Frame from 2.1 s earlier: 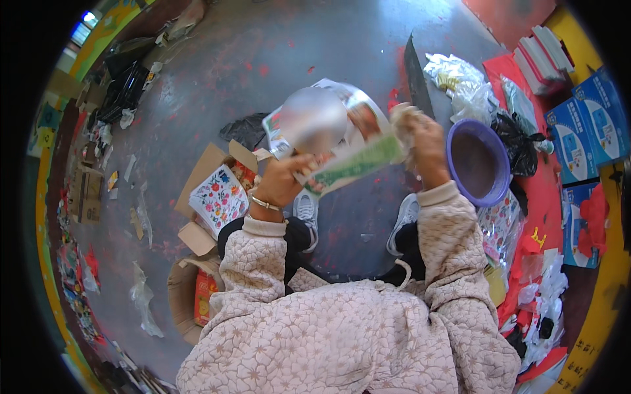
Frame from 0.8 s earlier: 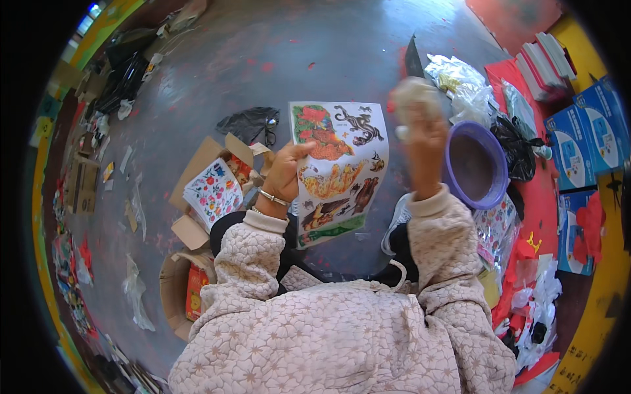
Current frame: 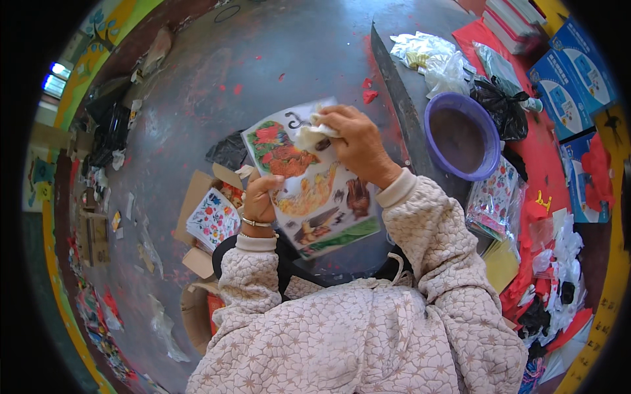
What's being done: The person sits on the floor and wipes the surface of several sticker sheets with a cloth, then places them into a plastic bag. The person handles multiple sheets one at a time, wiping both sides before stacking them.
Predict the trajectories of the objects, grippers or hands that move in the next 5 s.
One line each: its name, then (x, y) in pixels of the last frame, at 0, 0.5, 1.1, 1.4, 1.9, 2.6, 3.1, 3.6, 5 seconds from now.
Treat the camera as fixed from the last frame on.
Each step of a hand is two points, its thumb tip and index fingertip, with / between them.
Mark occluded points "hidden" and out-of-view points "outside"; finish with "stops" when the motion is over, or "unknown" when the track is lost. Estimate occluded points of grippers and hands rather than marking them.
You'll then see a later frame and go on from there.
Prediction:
animal sticker sheet: (311, 182) (308, 176) (297, 178) (309, 165) (318, 191) (316, 200) (315, 190) (322, 177) (324, 186)
off-white wiping cloth: (315, 133) (288, 139) (365, 119) (372, 118) (329, 137) (334, 129) (355, 132) (376, 115) (361, 87)
left hand: (277, 179)/(280, 152) (275, 157)/(290, 142) (246, 151)/(274, 138) (254, 153)/(280, 140) (280, 149)/(309, 142) (261, 153)/(288, 140) (265, 153)/(292, 143) (265, 164)/(297, 151) (288, 190)/(295, 160)
right hand: (338, 123)/(332, 114) (297, 148)/(291, 137) (363, 109)/(353, 105) (372, 90)/(356, 87) (342, 107)/(330, 112) (335, 122)/(327, 122) (344, 111)/(335, 120) (362, 105)/(362, 103) (386, 78)/(356, 93)

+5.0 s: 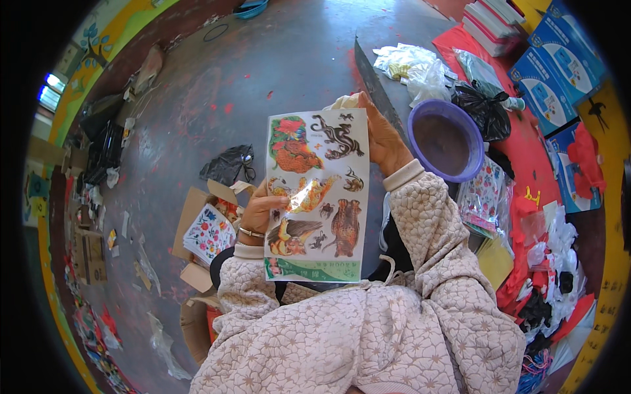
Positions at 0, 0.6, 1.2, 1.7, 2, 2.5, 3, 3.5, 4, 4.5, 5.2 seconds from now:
animal sticker sheet: (315, 195) (309, 190) (323, 155) (306, 189) (307, 199) (298, 194) (277, 185) (291, 190) (293, 192) (276, 176) (311, 152)
off-white wiping cloth: (345, 101) (363, 141) (368, 109) (289, 165) (344, 124) (353, 105) (277, 221) (340, 108) (323, 117) (327, 148) (350, 154)
left hand: (282, 201)/(287, 173) (276, 195)/(278, 165) (301, 182)/(265, 145) (304, 199)/(301, 173) (275, 199)/(283, 182) (256, 181)/(274, 171) (225, 170)/(253, 157) (240, 175)/(262, 158) (234, 168)/(260, 156) (226, 165)/(253, 154) (253, 166)/(249, 156)
right hand: (367, 92)/(340, 107) (363, 110)/(340, 125) (340, 126)/(343, 120) (282, 190)/(280, 165) (331, 121)/(324, 119) (344, 109)/(345, 105) (290, 229)/(272, 226) (346, 110)/(339, 102) (327, 119)/(316, 104) (320, 160)/(307, 122) (341, 137)/(340, 146)

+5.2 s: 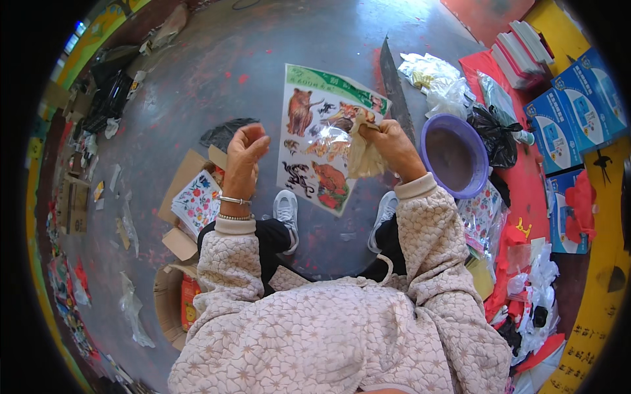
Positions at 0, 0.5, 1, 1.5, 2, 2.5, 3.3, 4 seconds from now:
animal sticker sheet: (327, 136) (313, 188) (325, 197) (323, 192) (280, 132) (431, 100) (505, 244) (461, 311)
off-white wiping cloth: (365, 148) (361, 169) (321, 118) (329, 102) (505, 232) (448, 310) stops
left hand: (266, 138)/(262, 127) (273, 144)/(281, 133) (286, 150)/(296, 142) (283, 142)/(294, 150) (237, 100)/(246, 113) (464, 69)/(472, 83) (525, 247)/(525, 238) (444, 235)/(447, 228)
right hand: (361, 128)/(358, 137) (352, 139)/(350, 151) (339, 118)/(337, 112) (342, 116)/(337, 105) (511, 225)/(501, 224) (461, 308)/(458, 304) (528, 267)/(526, 262) (467, 330)/(464, 328)

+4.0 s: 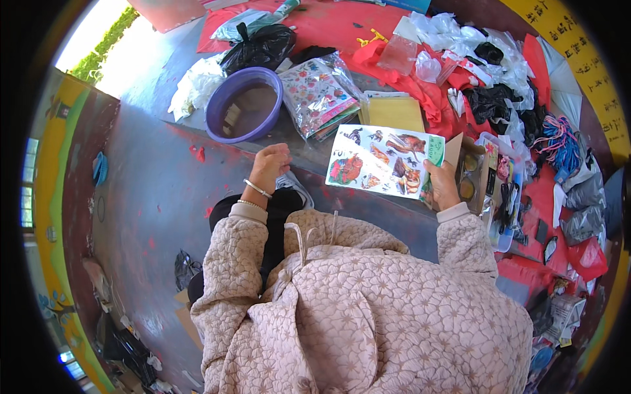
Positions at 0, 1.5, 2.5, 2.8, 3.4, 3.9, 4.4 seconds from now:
animal sticker sheet: (385, 163) (316, 98) stops
left hand: (284, 155)/(286, 145) (303, 158)/(305, 149) (308, 164)/(311, 159) (312, 169)/(314, 168) stops
right hand: (426, 159)/(424, 160) (334, 109)/(339, 109) (343, 116)/(345, 126) (344, 112)/(344, 122) (344, 108)/(355, 100) (305, 134)/(313, 112) (314, 128)/(320, 110)

